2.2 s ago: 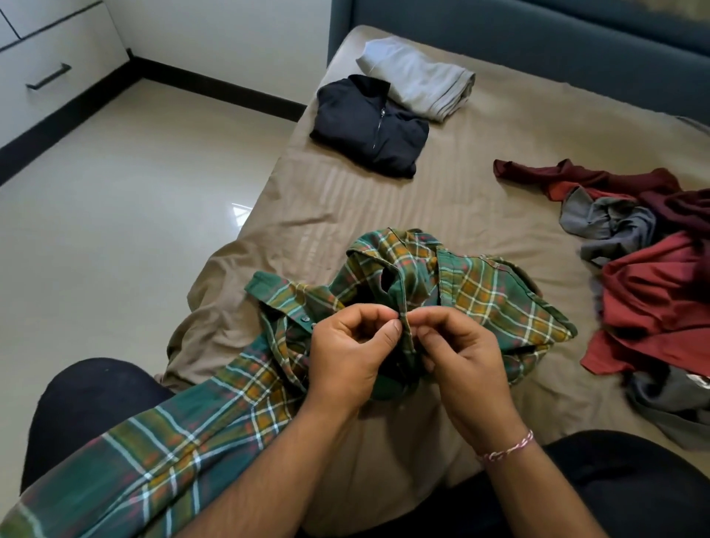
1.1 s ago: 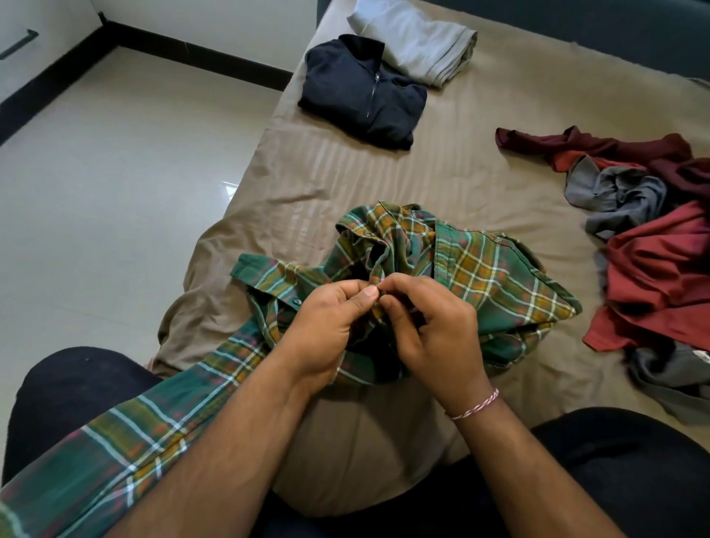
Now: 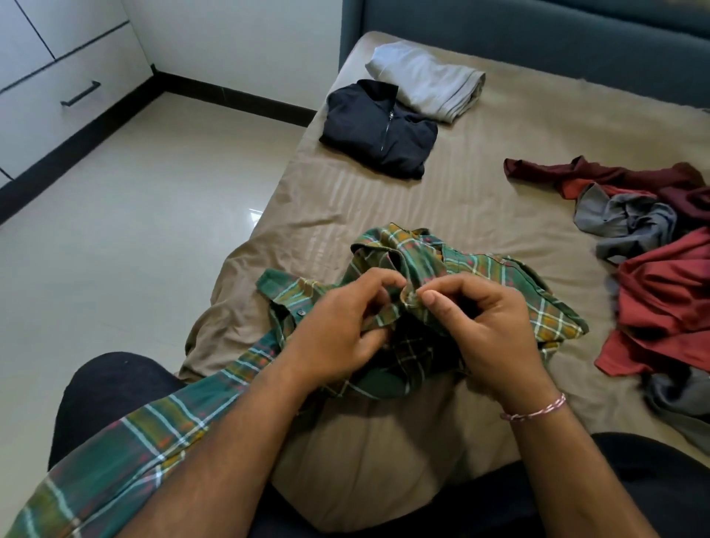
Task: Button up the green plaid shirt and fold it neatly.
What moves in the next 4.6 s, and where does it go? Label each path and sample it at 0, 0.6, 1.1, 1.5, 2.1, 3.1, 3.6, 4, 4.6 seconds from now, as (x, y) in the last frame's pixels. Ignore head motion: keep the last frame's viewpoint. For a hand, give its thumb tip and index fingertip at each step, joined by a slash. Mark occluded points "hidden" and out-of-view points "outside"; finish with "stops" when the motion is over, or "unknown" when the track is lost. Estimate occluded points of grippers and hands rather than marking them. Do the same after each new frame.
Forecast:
green plaid shirt: (405, 305) (406, 259) (393, 286) (395, 300) (389, 297) (382, 300) (385, 302) (389, 300) (393, 315)
left hand: (382, 323)/(402, 287) (344, 53)/(355, 50) (359, 280)/(369, 258) (384, 313)/(386, 294) (388, 320)/(388, 307) (381, 323)/(384, 332) (378, 319)/(382, 334) (367, 297)/(373, 312) (326, 267)/(338, 250)
right hand: (423, 297)/(422, 294) (495, 109)/(499, 116) (426, 289)/(439, 301) (416, 324)/(416, 315) (405, 332)/(408, 320) (395, 328)/(390, 316) (394, 323)/(391, 319) (375, 342)/(381, 336) (442, 306)/(435, 309)

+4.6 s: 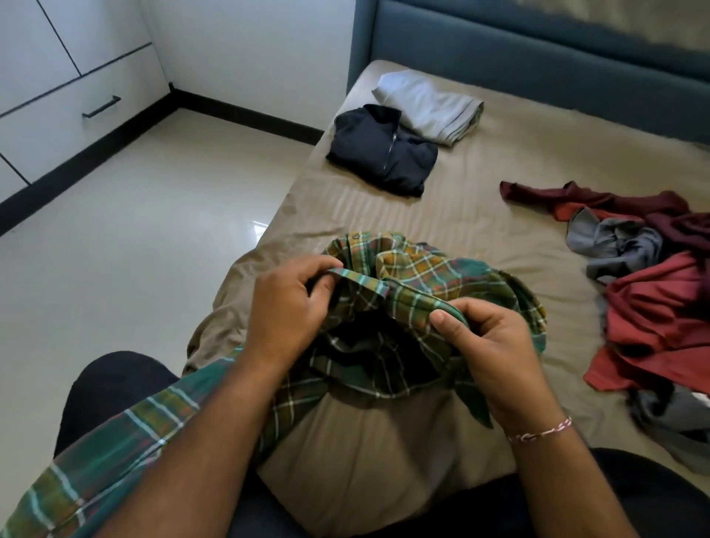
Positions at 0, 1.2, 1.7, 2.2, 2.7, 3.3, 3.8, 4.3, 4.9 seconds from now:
green plaid shirt: (388, 322) (433, 310) (420, 322) (406, 328) (389, 316) (388, 345) (385, 360) (399, 363) (412, 351)
left hand: (329, 275)/(340, 260) (427, 257)/(429, 250) (428, 273)/(423, 271) (415, 288)/(421, 276) (375, 258)/(377, 248) (374, 323)/(374, 247) (369, 307)/(363, 233) (395, 372)/(348, 369) (423, 237)/(427, 256)
right hand: (434, 313)/(427, 317) (474, 278)/(453, 257) (440, 270)/(438, 256) (436, 297)/(440, 287) (472, 280)/(468, 281) (410, 300)/(428, 243) (402, 328)/(400, 302) (447, 286)/(465, 264) (437, 284)/(456, 251)

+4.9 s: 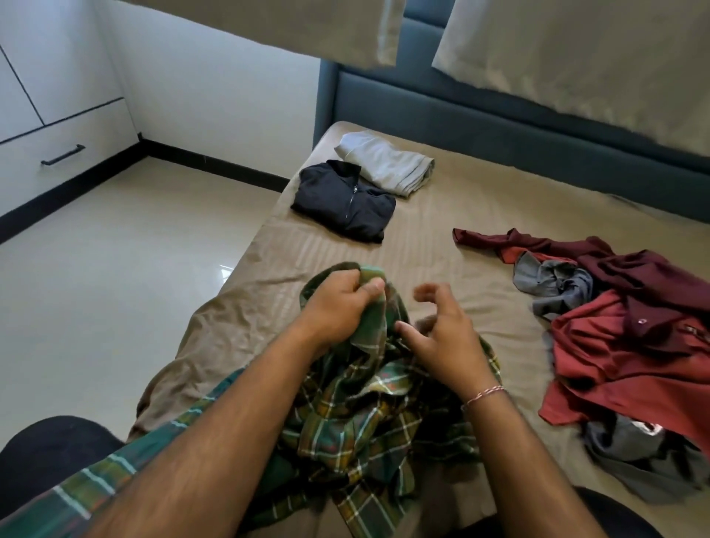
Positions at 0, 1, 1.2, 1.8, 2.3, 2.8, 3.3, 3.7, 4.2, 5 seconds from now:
green plaid shirt: (372, 394) outside (369, 197) (362, 278) (346, 294) (339, 283) (325, 319) (328, 320) (332, 319) (328, 314)
left hand: (379, 280)/(383, 298) outside (317, 167)/(304, 161) (306, 331)/(308, 333) (340, 332)/(341, 318) (318, 315)/(318, 312) (252, 331)/(247, 329) (238, 320)/(238, 320) (235, 312)/(236, 310) (206, 307)/(207, 301)
right hand: (395, 325)/(411, 293) outside (434, 191)/(435, 217) (366, 364)/(376, 349) (322, 389)/(319, 395) (347, 311)/(346, 309) (389, 338)/(387, 325) (410, 335)/(417, 327) (415, 327)/(431, 312) (420, 313)/(426, 299)

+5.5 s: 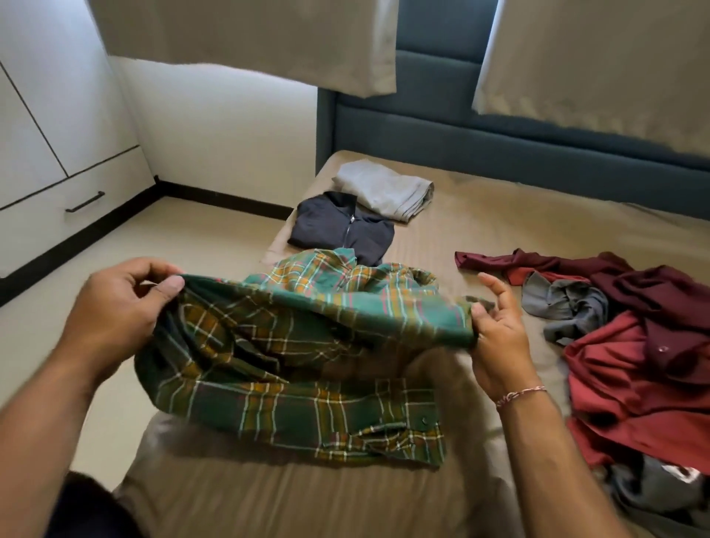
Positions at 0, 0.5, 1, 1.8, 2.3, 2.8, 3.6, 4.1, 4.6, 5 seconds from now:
green plaid shirt: (311, 338) (306, 280) (318, 142) (390, 190) outside (383, 298) (352, 353) (352, 353) (352, 353) (360, 338)
left hand: (178, 280)/(184, 281) (169, 144)/(172, 134) outside outside/(325, 39) outside (203, 330)/(224, 293) (283, 390)/(287, 370) (290, 362)/(274, 321) (271, 467)/(301, 411) (177, 393)/(213, 379)
right hand: (471, 306)/(474, 279) (501, 261)/(494, 256) outside (580, 98)/(543, 106) outside (546, 425)/(531, 418) (437, 414)/(432, 388) (491, 402)/(512, 381) (345, 470)/(334, 410) (451, 434)/(421, 383)

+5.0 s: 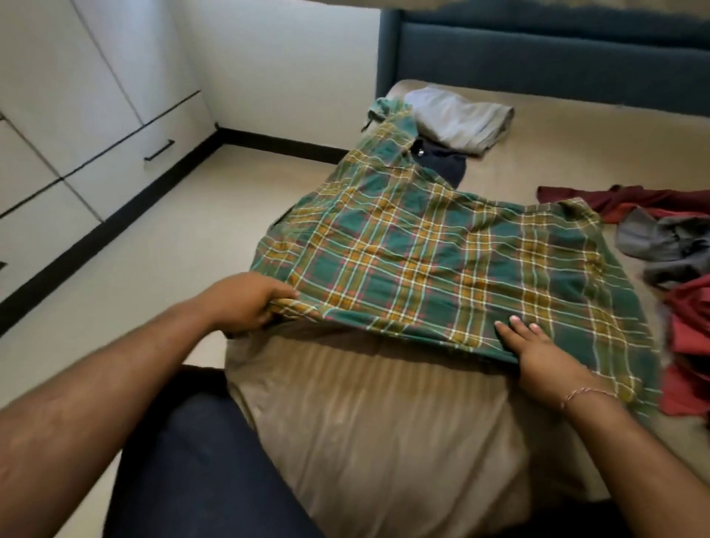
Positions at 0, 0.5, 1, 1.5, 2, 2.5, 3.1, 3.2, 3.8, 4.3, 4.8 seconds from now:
green plaid shirt: (438, 272) (448, 250) (455, 240) (429, 241) (403, 232) (399, 226) (402, 231) (408, 235) (452, 236) (461, 244) (449, 252)
left hand: (269, 314)/(297, 305) (288, 252)/(307, 256) (319, 232)/(302, 199) (270, 234)/(274, 235) (274, 235)/(265, 240) (245, 233)/(249, 236) (278, 253)/(270, 236) (283, 241)/(266, 217) (313, 226)/(320, 218) (321, 223)/(323, 220) (365, 207)/(363, 202)
right hand: (530, 370)/(498, 321) (658, 368)/(626, 356) (522, 321)/(537, 275) (321, 280)/(321, 258) (286, 249)/(285, 254) (305, 188)/(292, 198) (488, 255)/(504, 243) (492, 290)/(523, 263) (652, 259)/(654, 234) (655, 310)/(645, 291) (584, 268)/(591, 249)

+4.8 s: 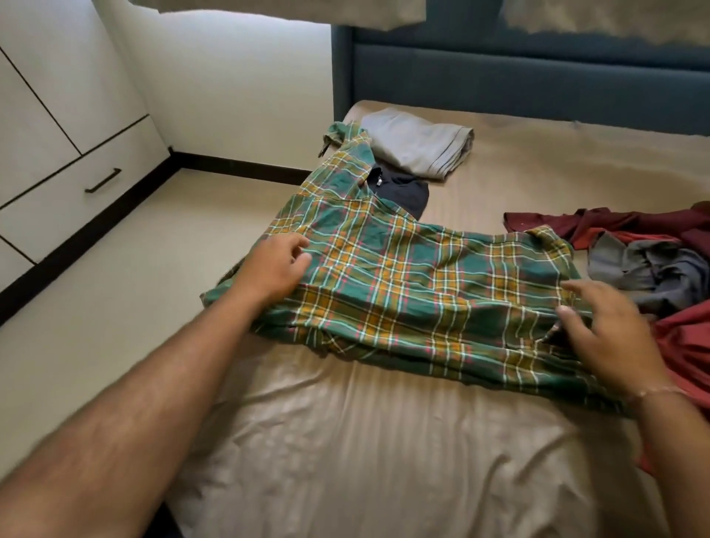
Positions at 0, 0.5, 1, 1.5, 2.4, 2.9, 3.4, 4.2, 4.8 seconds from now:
green plaid shirt: (410, 300) (416, 292) (415, 297) (414, 287) (402, 302) (393, 366) (390, 383) (400, 373) (399, 385)
left hand: (312, 254)/(311, 247) (308, 327)/(304, 328) (323, 279)/(307, 288) (329, 269)/(317, 259) (250, 324)/(287, 293) (217, 398)/(258, 356) (354, 424)/(377, 362) (366, 283)/(381, 265) (329, 247)/(327, 245)
right hand: (557, 313)/(562, 289) (547, 400)/(551, 385) (541, 324)/(561, 338) (522, 305)/(532, 287) (587, 397)/(534, 347) (611, 493)/(547, 436) (416, 428)/(414, 360) (477, 316)/(473, 296) (576, 321)/(577, 310)

